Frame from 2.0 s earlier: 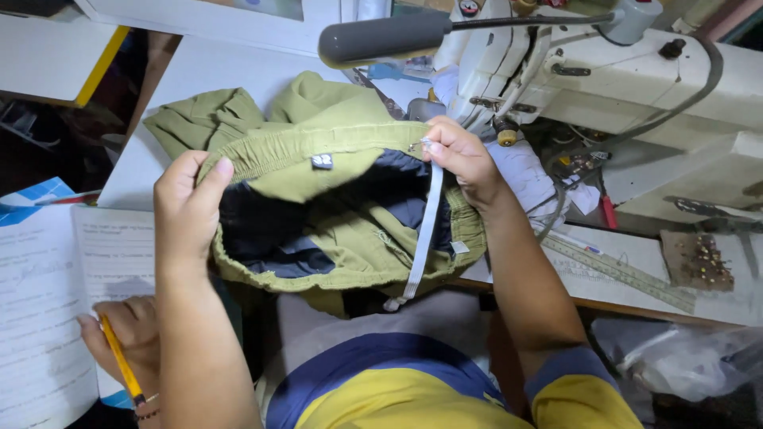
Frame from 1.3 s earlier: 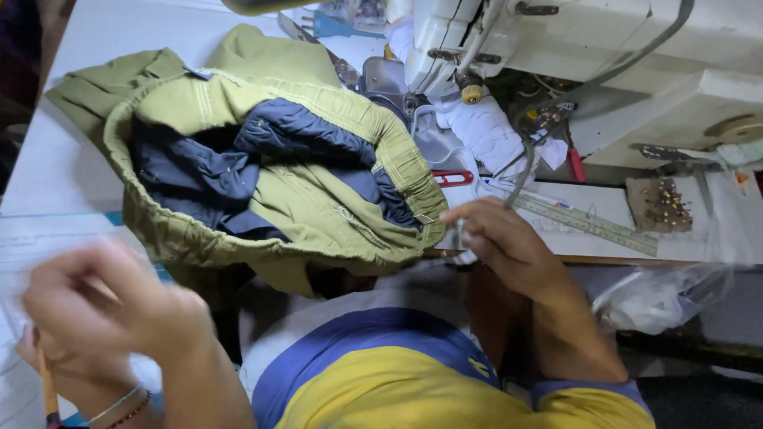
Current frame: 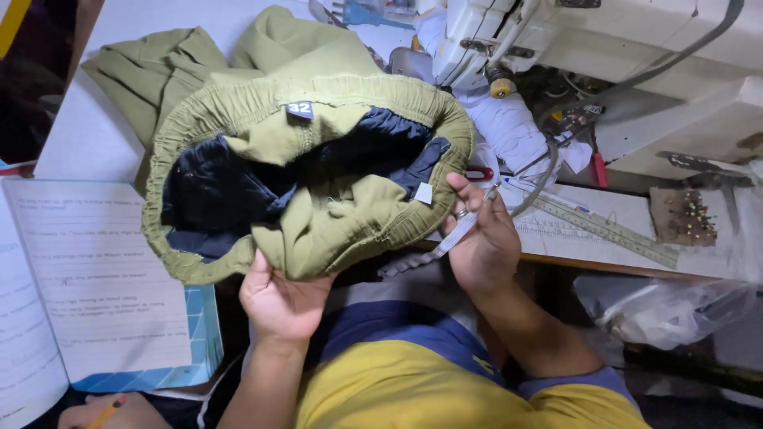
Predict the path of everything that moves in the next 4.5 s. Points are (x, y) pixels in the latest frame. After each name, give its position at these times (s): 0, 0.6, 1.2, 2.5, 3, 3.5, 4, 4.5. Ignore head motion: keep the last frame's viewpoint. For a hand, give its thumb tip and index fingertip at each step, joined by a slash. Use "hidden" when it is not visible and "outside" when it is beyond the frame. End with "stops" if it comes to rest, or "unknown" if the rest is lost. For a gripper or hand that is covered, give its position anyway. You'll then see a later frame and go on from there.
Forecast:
olive green shorts: (304, 173) (312, 173) (363, 182) (281, 246) (319, 217) (315, 220) stops
white elastic strip with safety pin: (451, 238) (463, 224) (454, 291) (384, 125) (384, 123) (343, 159) (362, 143) (366, 184)
left hand: (260, 244)/(297, 211) (384, 244)/(416, 258) (396, 142)/(376, 14) (134, 302)/(27, 278) (338, 136)/(323, 65) (331, 106)/(332, 108) (329, 130)/(339, 108) (323, 125)/(337, 105)
right hand: (483, 201)/(470, 200) (477, 202)/(468, 211) (455, 286)/(448, 273) (399, 122)/(406, 133) (393, 124)/(390, 134) (349, 158)/(352, 164) (371, 148)/(365, 148) (358, 166)/(348, 166)

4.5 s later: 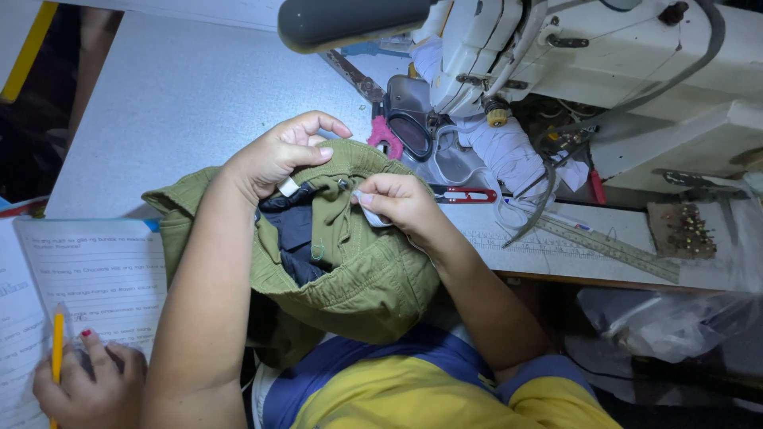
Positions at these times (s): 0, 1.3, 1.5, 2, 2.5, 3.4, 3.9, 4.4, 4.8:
white elastic strip with safety pin: (370, 212) (388, 204) (371, 213) (371, 212) (359, 214) (372, 229) (370, 196) (362, 195) (398, 243)
left hand: (326, 155)/(338, 135) (349, 173)/(351, 167) (343, 164)/(342, 163) (343, 168)/(351, 139) (338, 163)/(347, 149) (353, 183)/(350, 179) (357, 169)/(359, 175) (355, 170)/(356, 174) (364, 186)/(368, 185)
right hand: (362, 196)/(352, 196) (381, 185)/(374, 182) (369, 205)/(360, 192) (372, 202)/(368, 189) (371, 221)/(369, 223) (369, 209)/(358, 213) (373, 184)/(370, 168) (360, 203)/(356, 172) (361, 208)/(362, 166)

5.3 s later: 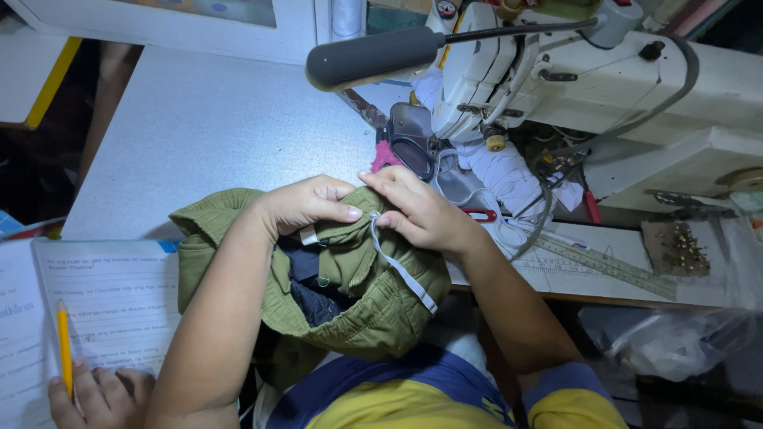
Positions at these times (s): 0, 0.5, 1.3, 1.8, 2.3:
olive green shorts: (328, 276) (326, 285) (328, 344) (364, 341) (355, 324)
white elastic strip with safety pin: (399, 268) (395, 279) (415, 359) hidden hidden
left hand: (369, 221)/(363, 223) (348, 219)/(349, 199) (378, 325)/(384, 322) (389, 335)/(375, 316) (384, 357)/(361, 369)
right hand: (377, 217)/(363, 177) (370, 236)/(365, 199) (399, 350)/(387, 307) (419, 359)/(426, 336) (410, 391)/(437, 364)

